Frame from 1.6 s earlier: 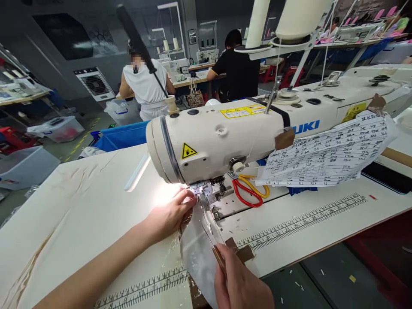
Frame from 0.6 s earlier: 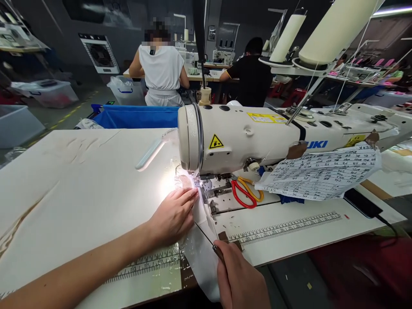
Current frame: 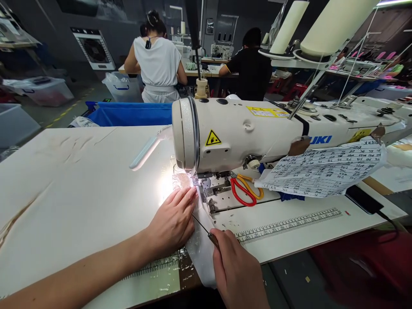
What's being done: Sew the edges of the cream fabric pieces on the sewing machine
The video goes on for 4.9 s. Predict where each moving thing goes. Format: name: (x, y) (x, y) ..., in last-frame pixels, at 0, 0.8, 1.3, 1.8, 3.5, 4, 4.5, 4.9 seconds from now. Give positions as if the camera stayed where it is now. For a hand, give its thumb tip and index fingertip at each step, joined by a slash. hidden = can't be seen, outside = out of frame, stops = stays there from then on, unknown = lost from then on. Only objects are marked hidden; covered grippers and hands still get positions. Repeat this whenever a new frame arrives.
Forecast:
cream fabric piece: (200, 225) (196, 216) (193, 211) (191, 204) (138, 207) (139, 222) (115, 228) (97, 213)
wooden-handled awl: (212, 238) (203, 224) (207, 221) (227, 229) (222, 204) stops
small dark flat blade: hidden hidden hidden hidden hidden hidden (127, 237) (104, 200)
left hand: (191, 216)/(198, 196) (191, 212)/(198, 196) (187, 204)/(194, 190) (183, 198)/(189, 190) (124, 245)/(119, 213) (128, 204)/(142, 188) (99, 227)/(108, 202) (88, 234)/(104, 206)
right hand: (221, 248)/(209, 232) (213, 231)/(201, 221) (206, 226)/(201, 219) (216, 233)/(214, 224) unknown

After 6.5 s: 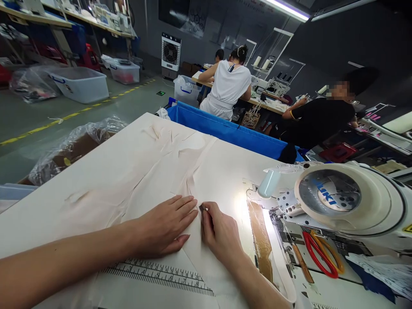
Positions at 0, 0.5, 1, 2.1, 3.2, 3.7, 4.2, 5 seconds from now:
cream fabric piece: (193, 216) (193, 218) (199, 222) (201, 221) (203, 230) (202, 232) (204, 235) (211, 244)
small dark flat blade: (202, 208) (200, 209) (210, 213) (212, 214) (219, 220) (208, 215) (217, 222) (229, 242)
left hand: (189, 237)/(198, 213) (188, 238)/(199, 213) (188, 239)/(199, 217) (187, 241)/(203, 220) (185, 239)/(204, 223) (188, 243)/(207, 223) (190, 245)/(205, 224) (193, 254)/(210, 232)
right hand: (207, 212)/(201, 210) (206, 215)/(200, 216) (216, 217)/(210, 215) (219, 218)/(214, 218) (226, 225)/(219, 226) (212, 221)/(207, 222) (223, 227)/(217, 224) (236, 246)/(231, 252)

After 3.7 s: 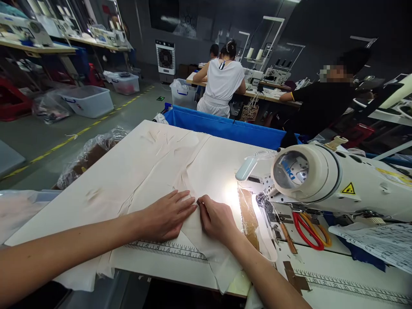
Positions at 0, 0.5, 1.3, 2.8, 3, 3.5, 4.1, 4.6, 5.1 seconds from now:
cream fabric piece: (193, 215) (196, 217) (202, 224) (207, 228) (210, 231) (206, 224) (207, 226) (205, 218) (204, 220)
small dark flat blade: (199, 202) (207, 206) (216, 221) (212, 218) (225, 228) (216, 214) (216, 221) (209, 207) (207, 205)
left hand: (182, 223)/(197, 208) (184, 225)/(197, 209) (187, 232)/(201, 215) (196, 241)/(210, 222) (195, 242)/(210, 224) (199, 237)/(209, 221) (203, 243)/(211, 222) (198, 227)/(206, 210) (197, 228)/(207, 211)
right hand: (202, 206)/(199, 208) (211, 210)/(207, 208) (222, 224)/(219, 230) (219, 223)/(214, 225) (231, 231)/(226, 235) (220, 218)/(215, 217) (224, 226)/(219, 231) (213, 211)/(209, 213) (211, 208)/(208, 210)

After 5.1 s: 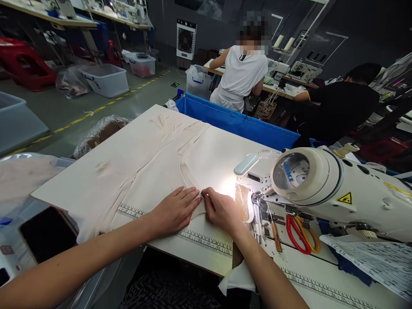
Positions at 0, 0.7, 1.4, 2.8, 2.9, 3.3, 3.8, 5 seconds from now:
cream fabric piece: (198, 206) (201, 207) (204, 208) (207, 206) (209, 208) (209, 209) (210, 204) (209, 199)
small dark flat blade: (203, 193) (208, 198) (215, 208) (214, 199) (215, 197) (213, 197) (218, 195) (217, 186)
left hand: (190, 211)/(202, 198) (193, 212)/(203, 200) (193, 213)/(202, 202) (199, 208)/(207, 197) (201, 210)/(210, 200) (201, 212)/(211, 200) (200, 200)/(207, 191) (202, 191)/(209, 182)
right hand: (206, 196)/(203, 198) (211, 201)/(207, 198) (221, 210)/(217, 213) (219, 201)/(215, 203) (219, 199)/(215, 200) (217, 199)/(212, 199) (223, 199)/(220, 202) (221, 186)/(219, 190)

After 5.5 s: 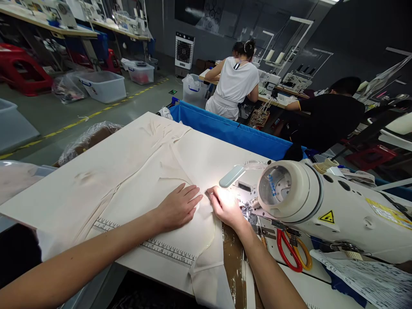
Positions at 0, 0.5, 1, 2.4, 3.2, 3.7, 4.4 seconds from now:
cream fabric piece: (202, 213) (203, 214) (207, 218) (209, 220) (206, 220) (209, 229) (207, 231)
small dark flat blade: (207, 193) (206, 195) (215, 199) (223, 210) (257, 237) hidden hidden
left hand: (194, 206)/(202, 198) (193, 207)/(202, 198) (204, 206)/(207, 203) (210, 200)/(212, 203) (204, 189)/(204, 184) (210, 222)/(205, 208) (211, 221)/(205, 209)
right hand: (212, 194)/(208, 196) (211, 197)/(208, 200) (218, 200)/(213, 202) (230, 214)/(223, 212) (264, 248)/(256, 234) (217, 219)/(213, 220) (217, 221)/(212, 223)

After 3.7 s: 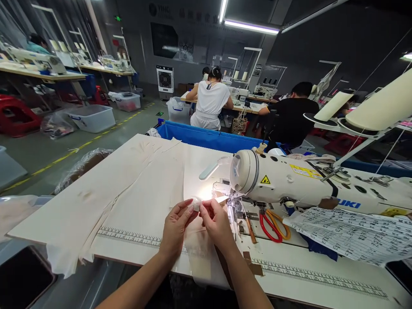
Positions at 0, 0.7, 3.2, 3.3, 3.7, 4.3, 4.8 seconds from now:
cream fabric piece: (196, 215) (195, 218) (178, 223) (176, 226) (166, 233) (180, 219) (165, 217)
red and yellow scissors: (272, 224) (272, 224) (272, 224) (272, 224) (272, 224) (272, 224) (244, 228)
left hand: (194, 206)/(192, 200) (196, 206)/(193, 202) (160, 231)/(158, 243) (158, 233)/(157, 246) (138, 238)/(137, 254) (170, 234)/(176, 239) (138, 191)/(147, 188)

